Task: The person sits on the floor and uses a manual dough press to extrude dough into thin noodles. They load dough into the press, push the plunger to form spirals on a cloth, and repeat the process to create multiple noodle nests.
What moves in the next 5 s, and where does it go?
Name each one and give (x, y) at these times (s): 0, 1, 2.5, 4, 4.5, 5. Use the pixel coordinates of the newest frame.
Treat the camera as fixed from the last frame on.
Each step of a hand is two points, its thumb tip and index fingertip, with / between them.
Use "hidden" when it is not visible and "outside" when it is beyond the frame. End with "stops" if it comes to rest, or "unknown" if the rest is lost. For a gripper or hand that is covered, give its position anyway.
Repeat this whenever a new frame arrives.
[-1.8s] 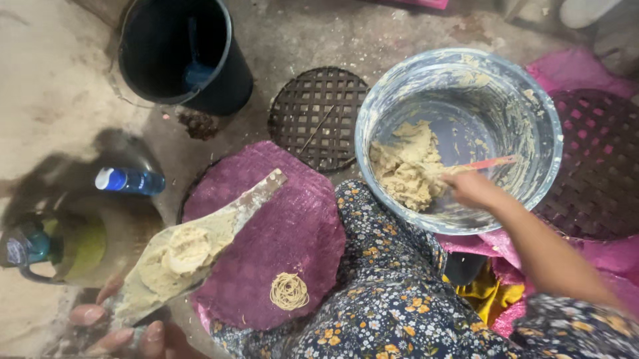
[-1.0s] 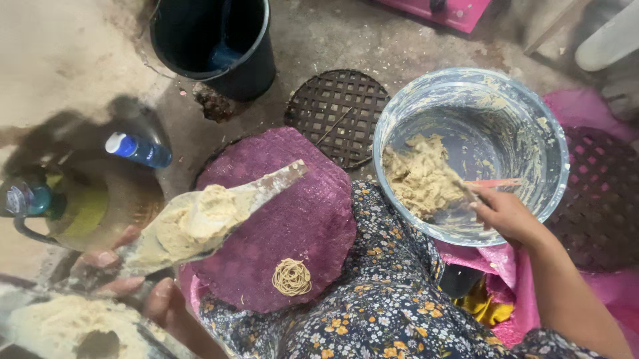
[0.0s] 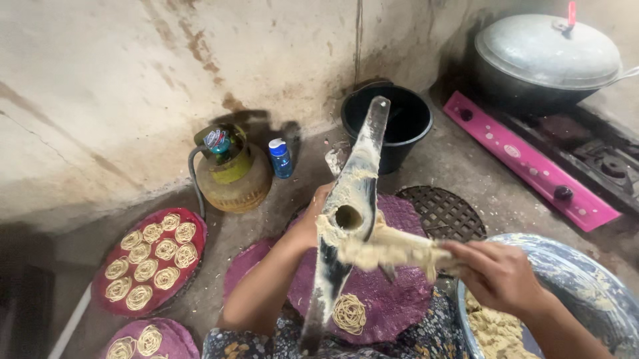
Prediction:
dough press barrel with flat handles: (347, 217) (358, 192) (389, 196) (376, 219) (286, 182) (316, 213)
dough press plunger with flat handles: (384, 241) (391, 219) (357, 159) (350, 129) (325, 141) (357, 166)
dough-coated flat scraper: (404, 255) (416, 231) (397, 228) (384, 245) (407, 236) (398, 212)
left hand: (363, 231)/(367, 196) (369, 198)/(367, 174) (353, 188)/(366, 172) (358, 178)/(371, 176) (290, 164)/(290, 137) (302, 186)/(330, 154)
right hand: (456, 258)/(445, 243) (455, 257)/(441, 234) (415, 253)/(408, 215) (398, 262)/(382, 242) (458, 276)/(444, 256) (453, 255)/(441, 220)

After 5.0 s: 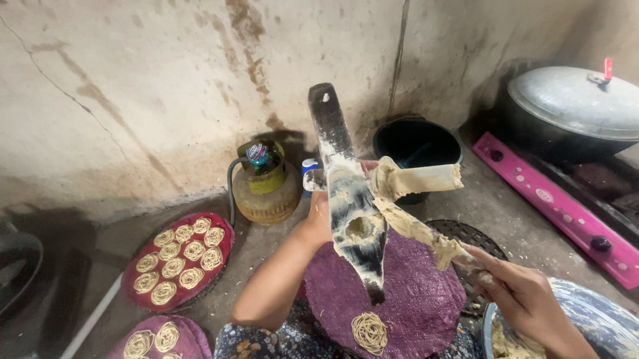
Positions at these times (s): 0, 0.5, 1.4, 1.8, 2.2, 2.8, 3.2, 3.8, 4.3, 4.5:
dough press barrel with flat handles: (354, 219) (236, 208) (260, 241) (263, 237) (287, 242) (300, 253) (308, 255) stops
dough press plunger with flat handles: (397, 179) (313, 174) (268, 186) (269, 183) (291, 191) (329, 205) (336, 205) (341, 204) (346, 208) (333, 204)
dough-coated flat scraper: (427, 235) (602, 320) hidden hidden hidden hidden hidden hidden hidden hidden
thin wooden skewer: hidden hidden hidden hidden hidden (343, 249) (348, 252) (347, 272) (347, 268) (350, 262)
left hand: (347, 192)/(371, 169) (273, 189)/(275, 170) (237, 226)/(258, 208) (247, 220)/(271, 199) (278, 226)/(296, 206) (299, 238)/(306, 225) (308, 238)/(320, 221) (311, 239)/(322, 224) (308, 238)/(322, 224) (303, 238)/(321, 221)
right hand: (482, 284)/(471, 247) outside (432, 256)/(436, 255) (443, 247)/(444, 245) (483, 215)/(483, 211) (352, 252)/(348, 249) (361, 256)/(356, 255) (366, 265)/(357, 265) stops

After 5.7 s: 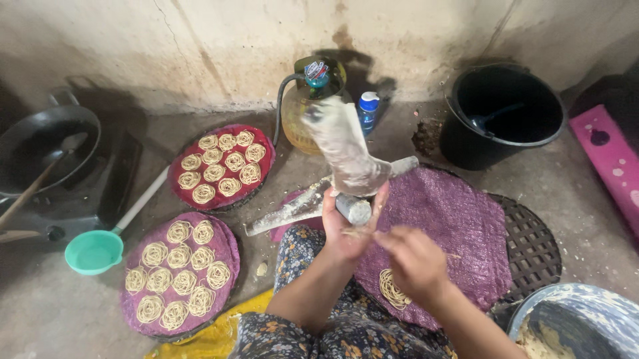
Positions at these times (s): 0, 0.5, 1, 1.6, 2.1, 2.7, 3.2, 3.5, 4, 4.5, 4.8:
dough press barrel with flat handles: (339, 199) (333, 198) (329, 199) (334, 202) (323, 198) (318, 208) (322, 218) (326, 224) (323, 224) (323, 229) (324, 229)
dough press plunger with flat handles: (351, 160) (348, 153) (339, 156) (352, 161) (331, 158) (324, 136) (344, 148) (348, 152) (351, 156) stops
thin wooden skewer: (367, 233) (387, 247) (387, 238) (375, 243) (393, 238) (437, 273) (345, 249) (344, 250) (341, 252) (347, 252) (348, 256)
left hand: (335, 183)/(363, 168) (328, 183)/(350, 167) (322, 183)/(344, 166) (329, 185)/(353, 170) (314, 183)/(336, 165) (275, 168)/(302, 156) (356, 191)/(331, 175) (359, 192)/(337, 184) (355, 195)/(303, 168) (349, 198)/(313, 173) (299, 183)/(323, 171)
right hand: (390, 241)/(380, 232) (404, 254)/(395, 248) (402, 245)/(399, 241) (387, 246)/(387, 243) (413, 246)/(403, 241) (521, 293)/(523, 272) (361, 273)/(366, 283) (356, 272)/(362, 287) (355, 272)/(363, 286) (357, 271)/(373, 301) (358, 274)/(374, 302)

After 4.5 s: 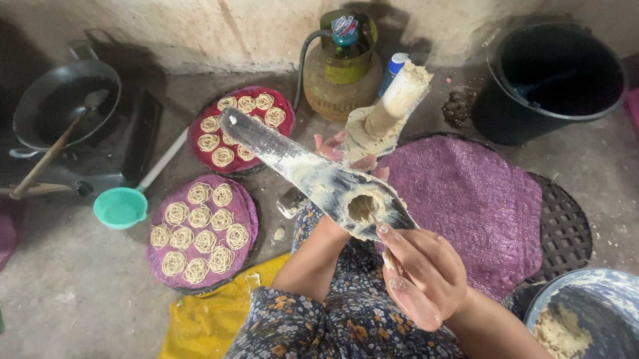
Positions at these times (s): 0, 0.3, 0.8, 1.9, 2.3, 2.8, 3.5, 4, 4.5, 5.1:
dough press barrel with flat handles: (345, 197) (346, 198) (348, 199) (348, 203) (345, 208) stops
dough press plunger with flat handles: (381, 124) (383, 123) (385, 126) (389, 131) (388, 134) (389, 135) stops
thin wooden skewer: (375, 221) (377, 225) (377, 226) (380, 238) (374, 237) (374, 235) (379, 236) stops
left hand: (376, 166)/(338, 138) (323, 148)/(349, 137) (383, 170)/(340, 139) (324, 148)/(355, 144) (325, 153)/(352, 149) (387, 183)/(360, 165) (352, 169)/(355, 156) (332, 159)/(358, 157) (328, 156)/(363, 156) (387, 185)/(352, 169)
right hand: (383, 241)/(403, 273) (384, 245)/(405, 274) (386, 246)/(403, 278) (391, 264)/(415, 291) (383, 264)/(403, 290) (381, 260)/(401, 289) (383, 262)/(406, 294) (386, 261)/(412, 294) (386, 260)/(410, 292) (383, 263)/(406, 294)

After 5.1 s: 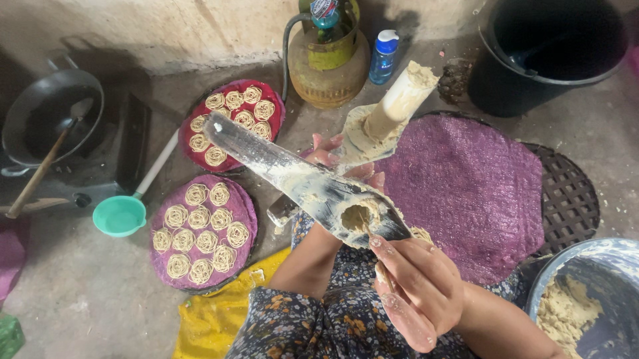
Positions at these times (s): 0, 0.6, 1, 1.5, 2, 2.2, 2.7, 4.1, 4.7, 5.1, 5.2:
left hand: (378, 172)/(340, 159) (324, 147)/(346, 141) (319, 145)/(344, 142) (332, 152)/(346, 142) (331, 152)/(346, 142) (326, 150)/(347, 143) (325, 150)/(349, 141) (331, 152)/(351, 145) (332, 148)/(351, 144) (321, 143)/(348, 142) (326, 147)/(349, 145)
right hand: (373, 256)/(394, 288) (377, 258)/(398, 289) (374, 259)/(398, 290) (374, 256)/(399, 289) (378, 252)/(402, 286) (380, 252)/(401, 284) (381, 251)/(403, 284) (377, 246)/(397, 271) (381, 250)/(399, 267) (382, 266)/(407, 289) (384, 267)/(405, 288)

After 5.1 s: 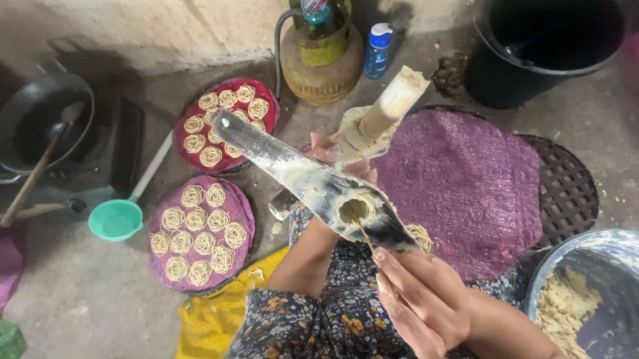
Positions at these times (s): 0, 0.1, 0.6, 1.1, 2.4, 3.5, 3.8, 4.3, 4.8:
dough press barrel with flat handles: (337, 199) (339, 201) (339, 208) (337, 203) (354, 204) (351, 201) (353, 201) (352, 202) (351, 206)
thin wooden skewer: (367, 239) (367, 236) (365, 233) (370, 241) (377, 229) (378, 226) (377, 229) (374, 234) (380, 237)
left hand: (315, 142)/(343, 140) (321, 146)/(343, 142) (328, 151)/(348, 147) (324, 147)/(349, 138) (364, 164)/(347, 143) (330, 151)/(344, 138) (385, 168)/(350, 149) (386, 169)/(381, 162) (385, 176)/(365, 164)
right hand: (378, 268)/(402, 292) (380, 268)/(401, 290) (375, 264)/(391, 278) (379, 272)/(399, 286) (383, 257)/(394, 261) (387, 251)/(401, 268) (386, 251)/(399, 270) (385, 254)/(398, 271) (387, 259)/(400, 273)

